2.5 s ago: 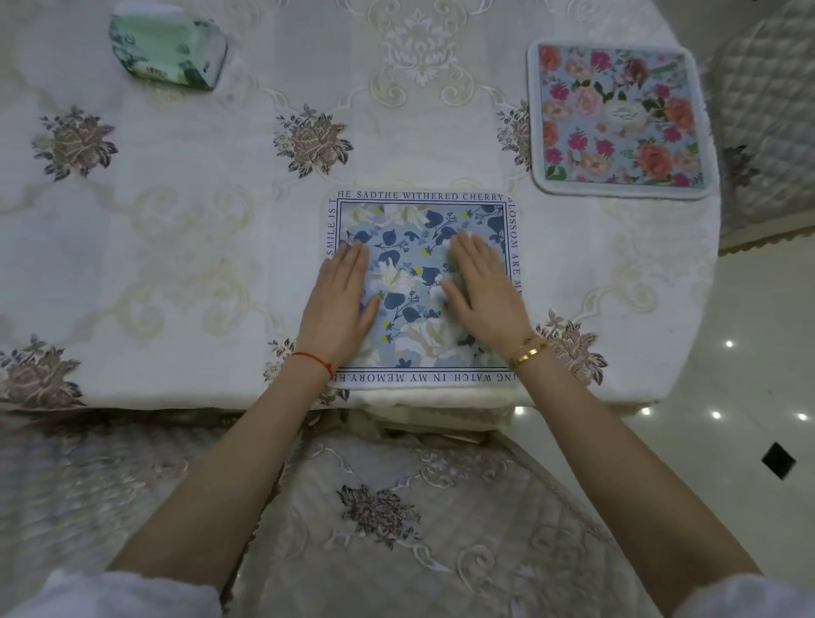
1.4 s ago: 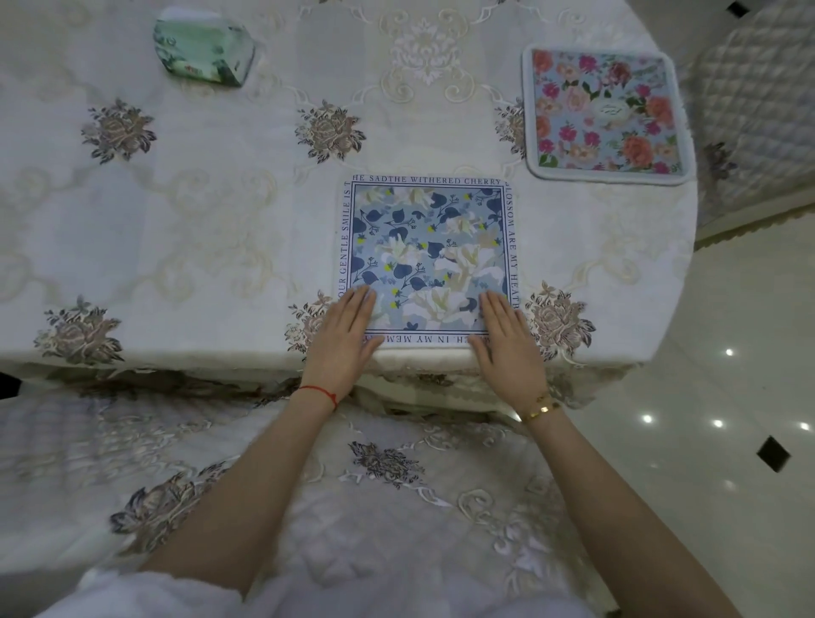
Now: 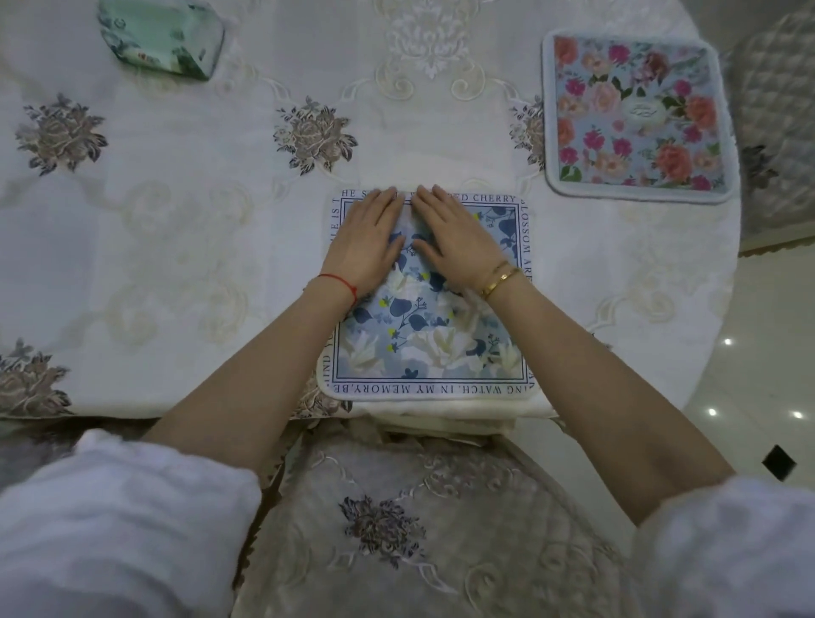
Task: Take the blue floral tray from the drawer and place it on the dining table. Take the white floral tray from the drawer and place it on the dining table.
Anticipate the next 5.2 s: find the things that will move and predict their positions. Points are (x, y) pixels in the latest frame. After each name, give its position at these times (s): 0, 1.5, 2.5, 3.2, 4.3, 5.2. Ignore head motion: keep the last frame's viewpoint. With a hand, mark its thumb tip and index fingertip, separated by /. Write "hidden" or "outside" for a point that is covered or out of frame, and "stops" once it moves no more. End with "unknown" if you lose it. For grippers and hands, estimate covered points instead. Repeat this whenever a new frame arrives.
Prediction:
left hand: (400, 235)/(394, 196) (346, 393)/(327, 348) outside outside outside outside
right hand: (414, 238)/(420, 195) (520, 402)/(543, 358) outside outside outside outside

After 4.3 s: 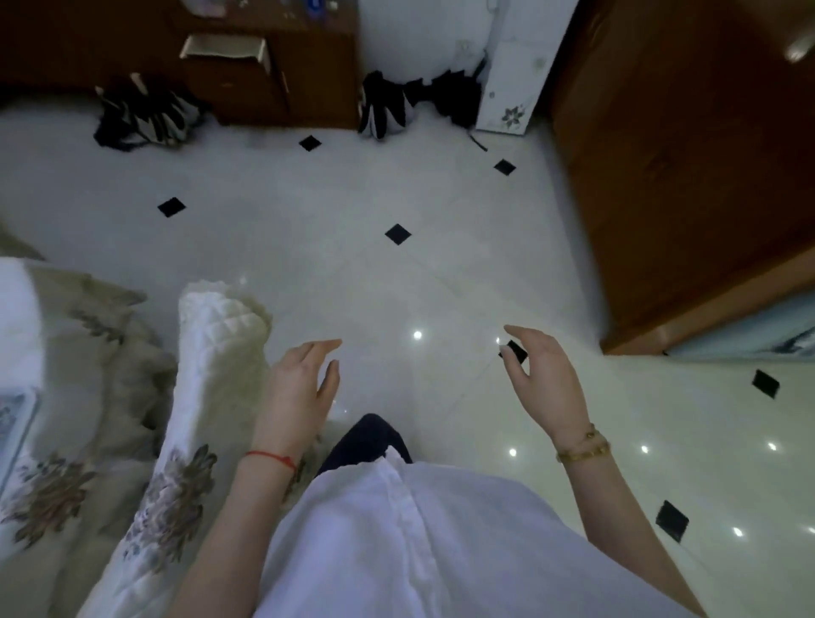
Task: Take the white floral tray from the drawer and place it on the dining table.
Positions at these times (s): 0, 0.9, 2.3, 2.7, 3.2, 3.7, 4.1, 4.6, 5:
white floral tray: hidden hidden (233, 48) (233, 48) (233, 48) (231, 49) (224, 44) (224, 45) (213, 1)
left hand: (331, 362)/(336, 341) (262, 63)/(263, 57) outside outside (186, 21)/(187, 23) (194, 47)/(196, 48) (183, 43)/(184, 42) (190, 45)/(188, 52) outside
right hand: (507, 347)/(509, 330) (367, 56)/(368, 53) outside outside (248, 23)/(254, 27) (254, 50)/(260, 48) (249, 44)/(254, 45) (245, 49)/(248, 47) (235, 9)/(237, 3)

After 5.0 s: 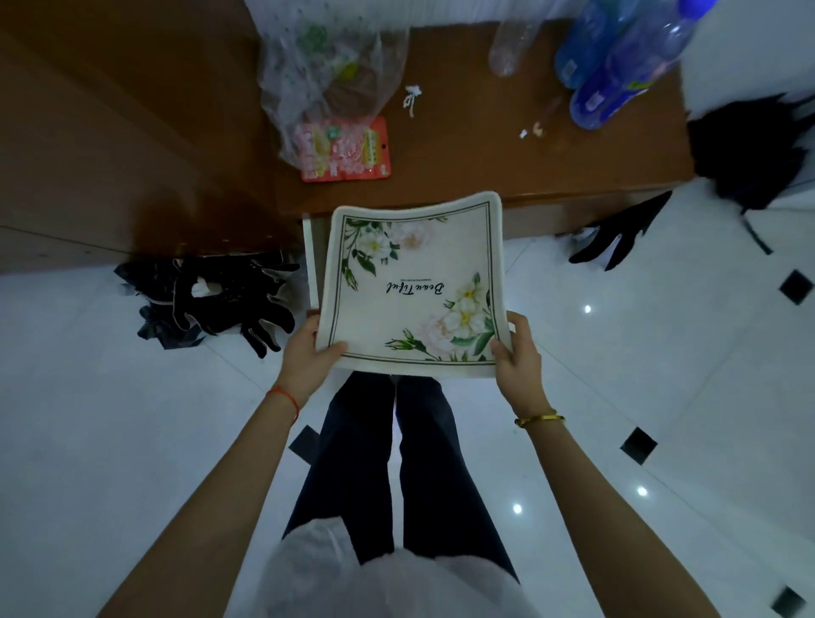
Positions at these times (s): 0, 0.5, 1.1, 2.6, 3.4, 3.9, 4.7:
white floral tray: (415, 288) (543, 316) outside outside outside outside outside
left hand: (344, 346)/(338, 317) (422, 375)/(436, 306) (549, 515)/(627, 501) outside outside outside outside
right hand: (499, 346)/(497, 320) (637, 459)/(659, 425) outside outside outside outside outside

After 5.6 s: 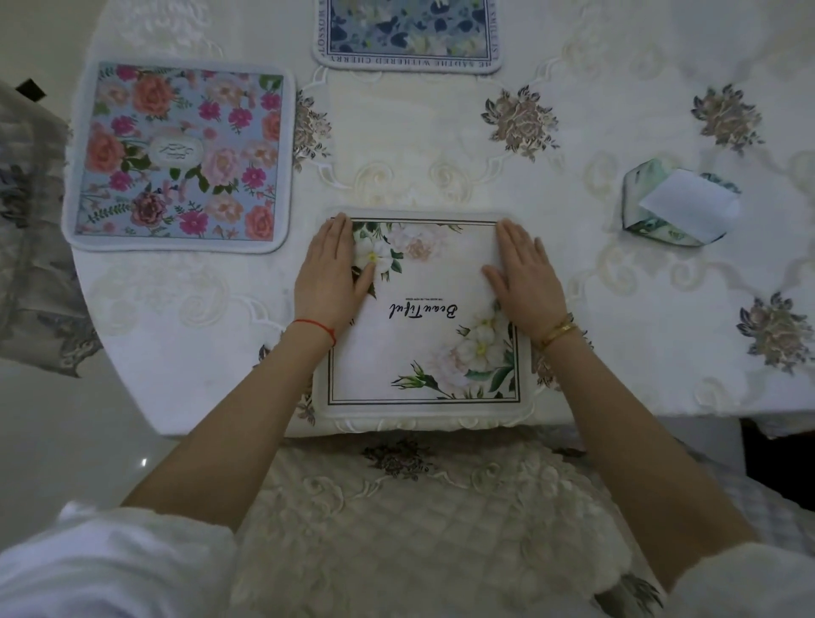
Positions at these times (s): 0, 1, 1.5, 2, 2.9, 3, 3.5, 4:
left hand: (370, 261)/(344, 221) (375, 397)/(366, 347) (346, 398)/(332, 350) (383, 270)/(381, 229) (386, 275)/(371, 232) (372, 281)/(354, 238) (371, 351)/(358, 303) (347, 388)/(329, 340)
right hand: (487, 264)/(504, 227) (468, 393)/(474, 346) (514, 392)/(528, 348) (425, 268)/(427, 233) (440, 276)/(453, 233) (458, 282)/(469, 239) (457, 357)/(468, 310) (497, 395)/(513, 346)

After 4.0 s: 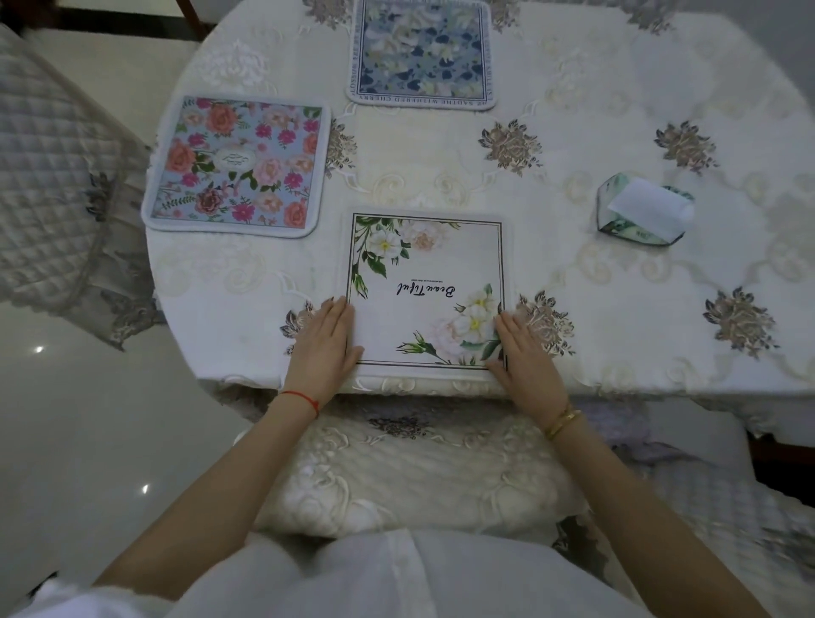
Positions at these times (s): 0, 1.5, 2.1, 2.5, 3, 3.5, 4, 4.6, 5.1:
left hand: (358, 345)/(345, 304) (378, 243)/(366, 211) (380, 299)/(369, 260) (368, 331)/(355, 289) (368, 351)/(355, 308) (374, 354)/(363, 311) (353, 361)/(348, 325) (325, 395)/(321, 367) (186, 547)/(178, 509)
right hand: (486, 359)/(501, 317) (454, 254)/(471, 219) (455, 306)/(468, 269) (473, 333)/(491, 293) (470, 362)/(486, 318) (460, 365)/(475, 321) (502, 361)/(514, 327) (489, 382)/(492, 355) (374, 404)/(367, 371)

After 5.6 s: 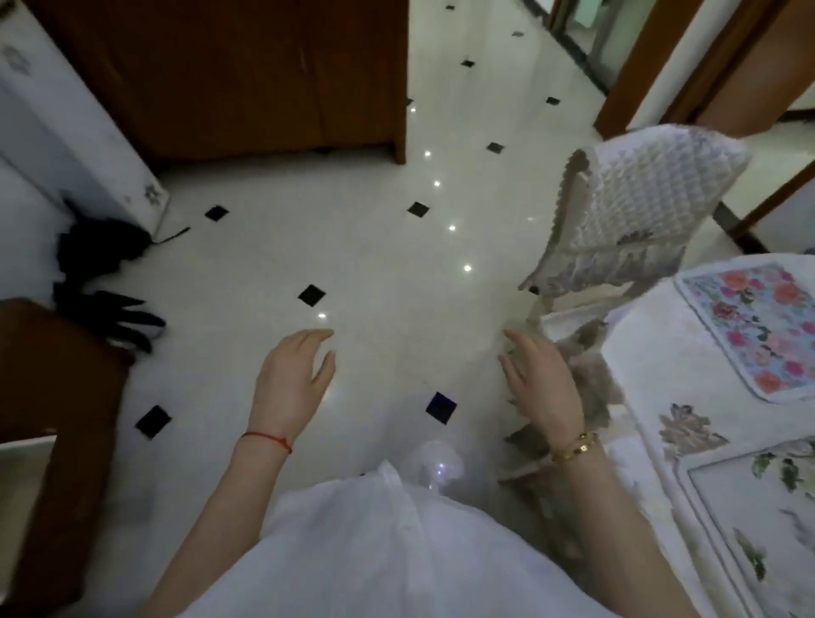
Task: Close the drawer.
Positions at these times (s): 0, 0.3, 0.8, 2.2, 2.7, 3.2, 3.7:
wooden drawer with white sides: (25, 516) (25, 516) (25, 516) (25, 516) (25, 516) (2, 500) outside
left hand: (332, 354)/(331, 338) (135, 395)/(128, 377) outside outside (26, 531)/(7, 542) (10, 541)/outside outside
right hand: (504, 356)/(508, 333) (319, 321)/(319, 300) (98, 347)/(85, 335) outside (52, 454)/(44, 451) (37, 453)/(29, 452) outside

